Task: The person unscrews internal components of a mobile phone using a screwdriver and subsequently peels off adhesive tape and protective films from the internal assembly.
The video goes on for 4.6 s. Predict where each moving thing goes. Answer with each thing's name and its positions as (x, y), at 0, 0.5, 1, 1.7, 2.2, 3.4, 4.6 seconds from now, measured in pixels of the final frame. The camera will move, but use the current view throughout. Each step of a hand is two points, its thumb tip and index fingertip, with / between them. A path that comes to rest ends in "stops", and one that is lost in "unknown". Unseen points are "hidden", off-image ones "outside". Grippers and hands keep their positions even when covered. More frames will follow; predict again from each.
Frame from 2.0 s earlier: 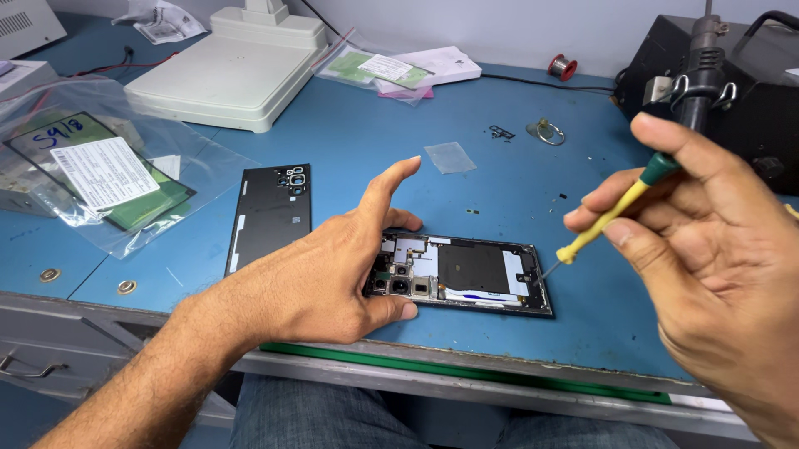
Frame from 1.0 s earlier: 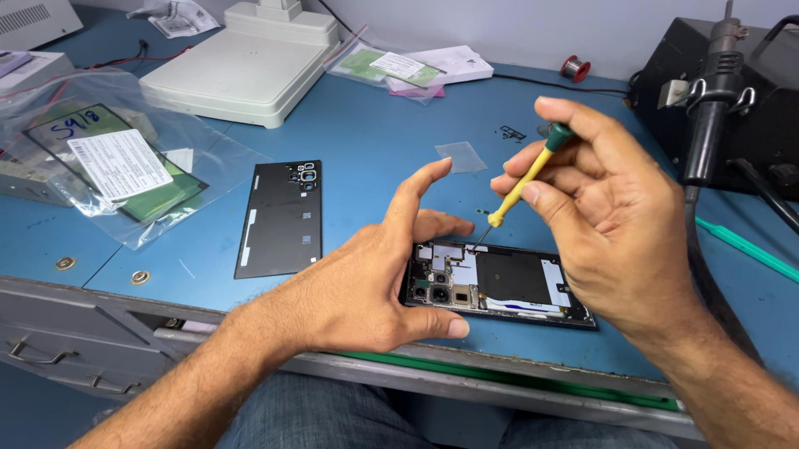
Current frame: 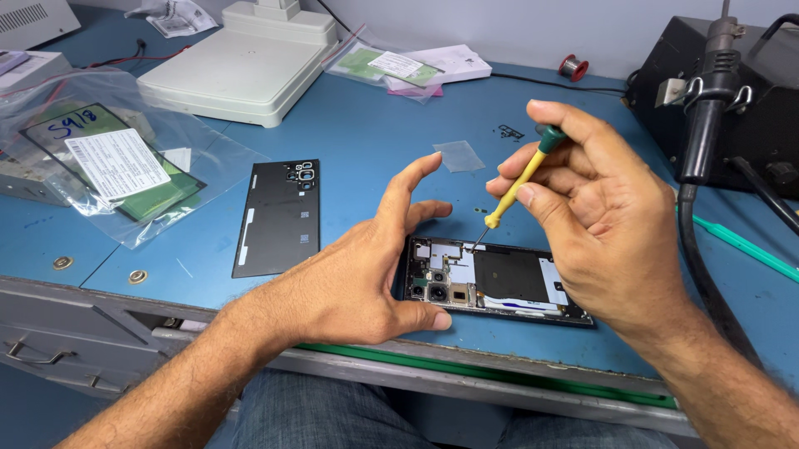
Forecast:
yellow screwdriver with green cap: (517, 186) (511, 189) (500, 192) (504, 187) (506, 189) (516, 203) (518, 225)
right hand: (525, 188)/(529, 111) (489, 197)/(498, 138) (494, 184)/(486, 127) (501, 184)/(496, 113) (507, 179)/(500, 112) (522, 208)/(523, 108) (510, 233)/(504, 166)

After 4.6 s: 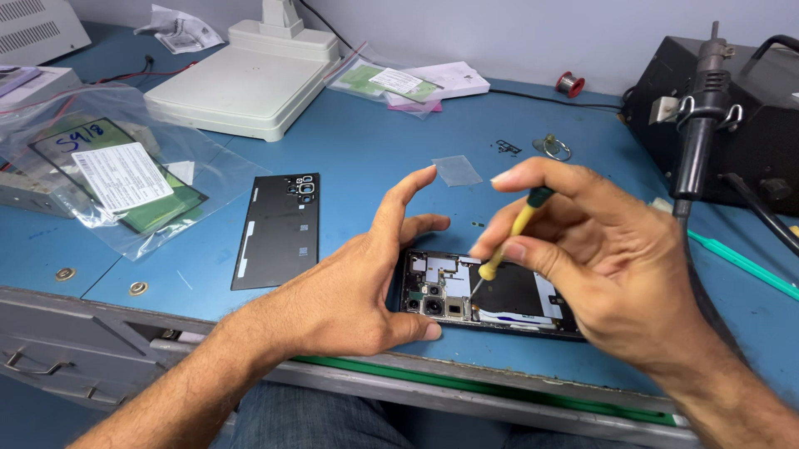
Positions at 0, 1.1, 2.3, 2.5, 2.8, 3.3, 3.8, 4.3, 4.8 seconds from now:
yellow screwdriver with green cap: (512, 236) (501, 257) (495, 241) (495, 235) (494, 232) (499, 235) (499, 238) (487, 253) (491, 254)
right hand: (505, 244)/(497, 179) (500, 255)/(492, 181) (493, 248)/(483, 167) (493, 243)/(484, 157) (492, 240)/(487, 148) (506, 244)/(503, 145) (506, 248)/(497, 153) (475, 278)/(471, 189) (488, 270)/(474, 202)

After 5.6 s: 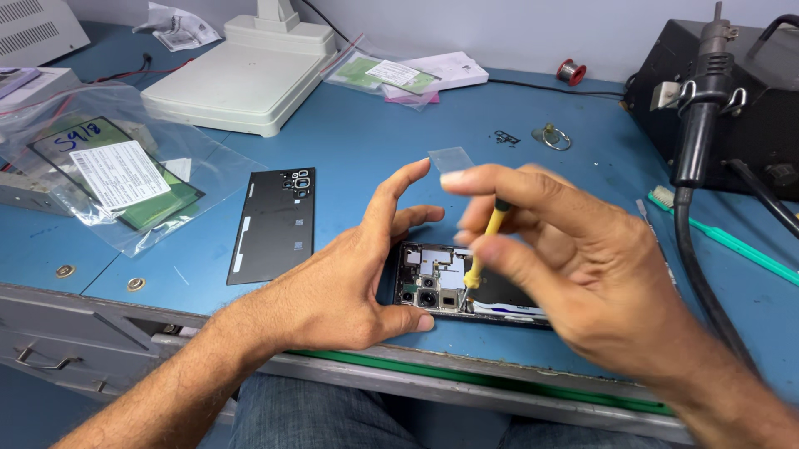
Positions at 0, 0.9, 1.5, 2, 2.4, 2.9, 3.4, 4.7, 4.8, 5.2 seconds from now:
yellow screwdriver with green cap: (484, 244) (475, 246) (480, 238) (496, 199) (466, 195) (454, 206) (446, 211) (456, 204) (454, 205) (456, 197)
right hand: (482, 251)/(461, 182) (478, 256)/(456, 180) (481, 248)/(465, 161) (505, 206)/(499, 109) (477, 202)/(466, 115) (442, 224)/(438, 143) (441, 223)/(424, 155) (450, 201)/(432, 130) (448, 205)/(432, 134) (453, 205)/(442, 125)

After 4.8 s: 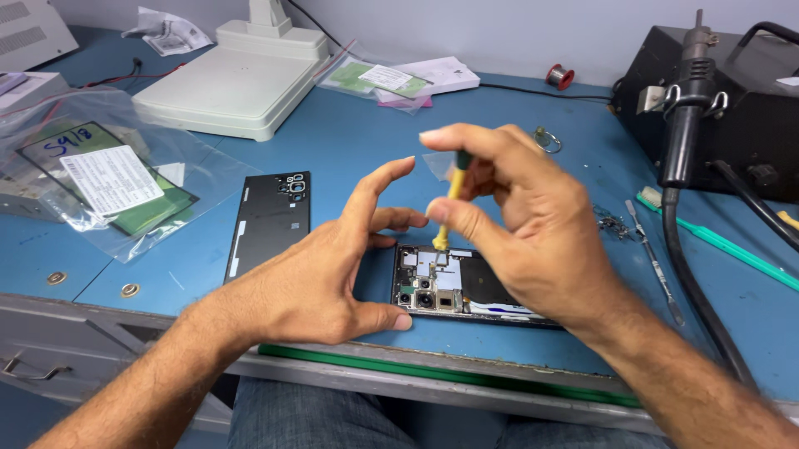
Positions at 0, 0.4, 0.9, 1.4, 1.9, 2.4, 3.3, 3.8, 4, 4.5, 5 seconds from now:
yellow screwdriver with green cap: (449, 205) (451, 197) (457, 167) (444, 173) (434, 183) (436, 180) (444, 178) (436, 175) (432, 171) (424, 177) (415, 183)
left hand: (413, 328)/(409, 158) (414, 329)/(403, 152) (418, 325)/(406, 158) (419, 324)/(407, 160) (417, 326)/(401, 158) (417, 323)/(395, 156) (418, 324)/(399, 157) (416, 327)/(401, 153) (416, 321)/(395, 150) (413, 316)/(391, 151) (415, 319)/(387, 142)
right hand: (443, 205)/(428, 134) (448, 206)/(437, 126) (461, 173)/(458, 86) (438, 187)/(431, 107) (430, 196)/(414, 128) (429, 180)/(408, 122) (431, 172)/(416, 109) (428, 184)/(416, 106) (436, 176)/(422, 96) (420, 192)/(408, 113) (410, 187)/(397, 126)

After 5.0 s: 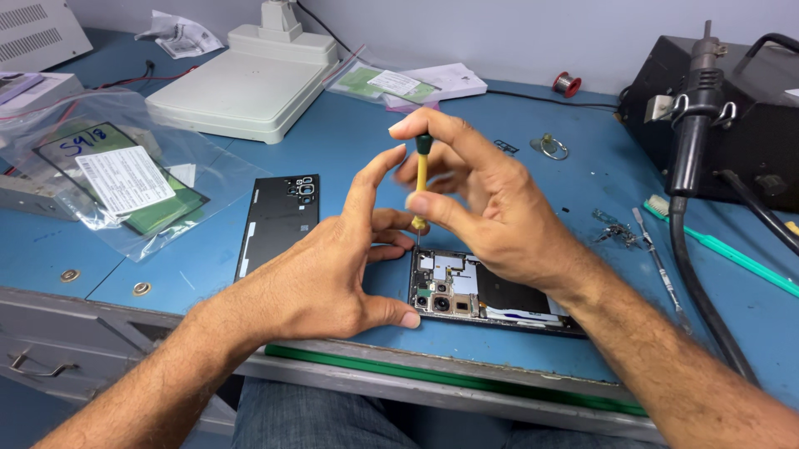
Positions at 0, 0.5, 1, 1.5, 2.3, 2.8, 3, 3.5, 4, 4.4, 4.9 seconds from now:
yellow screwdriver with green cap: (422, 187) (424, 180) (424, 182) (423, 179) (423, 200) (418, 208) (425, 205) (428, 208) (425, 208) (422, 200) (436, 191)
right hand: (417, 191)/(404, 131) (418, 182)/(401, 125) (420, 178)/(404, 119) (423, 181)/(410, 111) (417, 212)/(403, 135) (421, 216)/(403, 151) (422, 200)/(404, 138) (416, 199)/(394, 142) (418, 202)/(395, 140) (419, 200)/(401, 133) (439, 196)/(420, 115)

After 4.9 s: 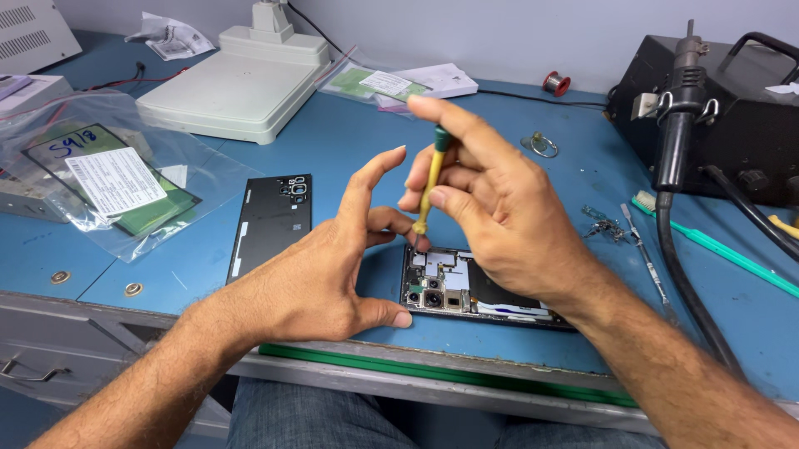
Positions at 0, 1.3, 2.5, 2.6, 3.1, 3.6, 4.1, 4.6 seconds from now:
yellow screwdriver with green cap: (429, 187) (425, 207) (431, 199) (428, 195) (429, 195) (425, 193) (426, 195) (418, 212)
right hand: (433, 192)/(413, 111) (406, 211)/(400, 151) (425, 198)/(405, 132) (424, 202)/(406, 134) (426, 195)/(408, 129) (424, 198)/(409, 122) (432, 201)/(412, 118) (412, 227)/(393, 156)

